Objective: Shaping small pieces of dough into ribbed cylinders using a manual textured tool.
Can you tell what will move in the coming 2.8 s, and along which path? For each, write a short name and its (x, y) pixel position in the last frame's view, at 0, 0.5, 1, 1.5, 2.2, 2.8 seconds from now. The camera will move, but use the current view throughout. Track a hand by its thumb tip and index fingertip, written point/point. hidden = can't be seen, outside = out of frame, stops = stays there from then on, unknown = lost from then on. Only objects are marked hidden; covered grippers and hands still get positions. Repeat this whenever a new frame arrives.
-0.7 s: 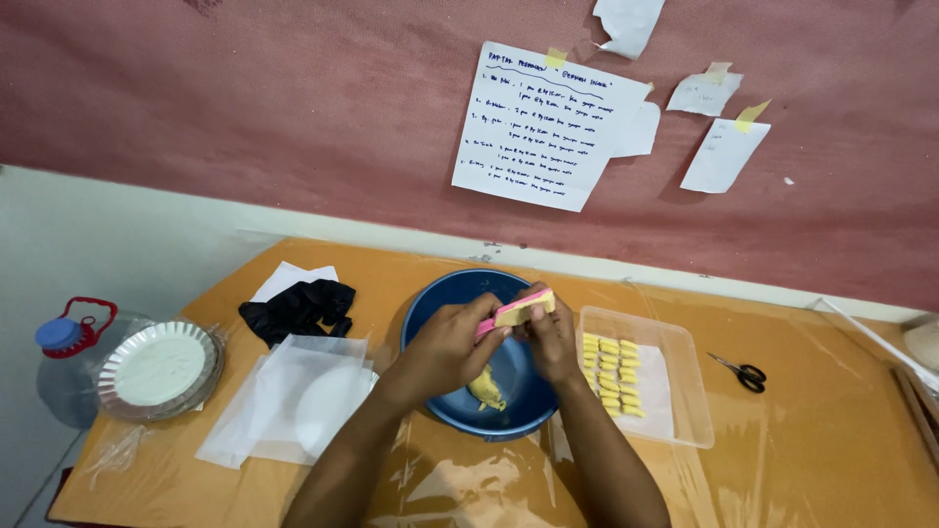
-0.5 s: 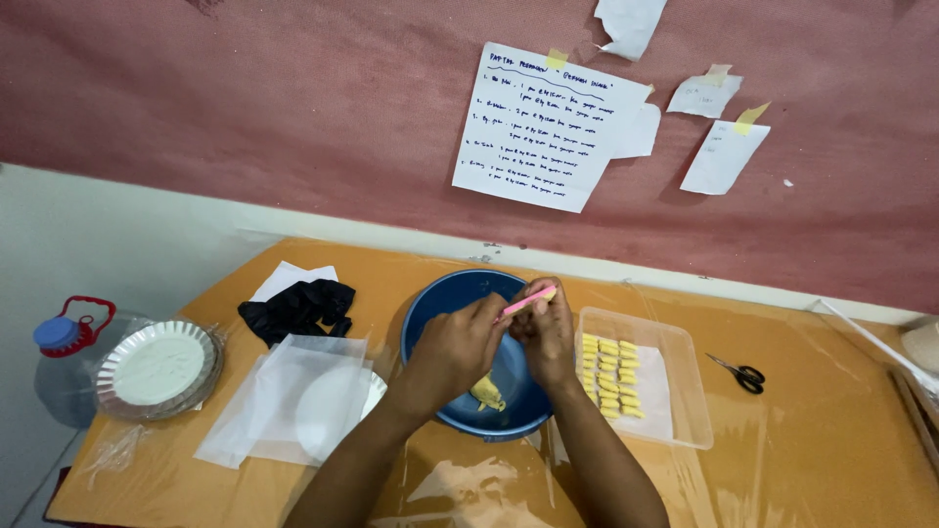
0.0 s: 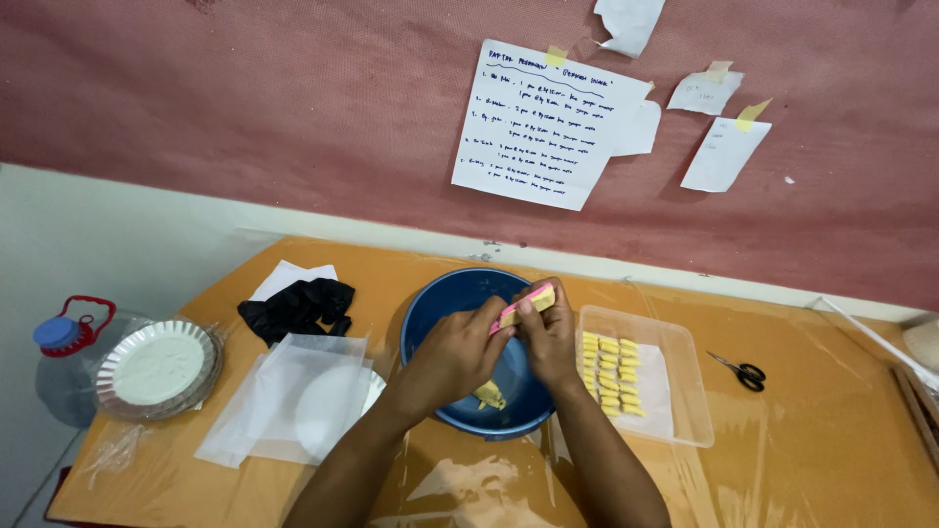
right hand: (524, 296)/(529, 297) (517, 295)/(515, 306) (524, 293)/(511, 304) (527, 291)/(515, 299) (554, 300)/(532, 297) (547, 308)/(536, 323)

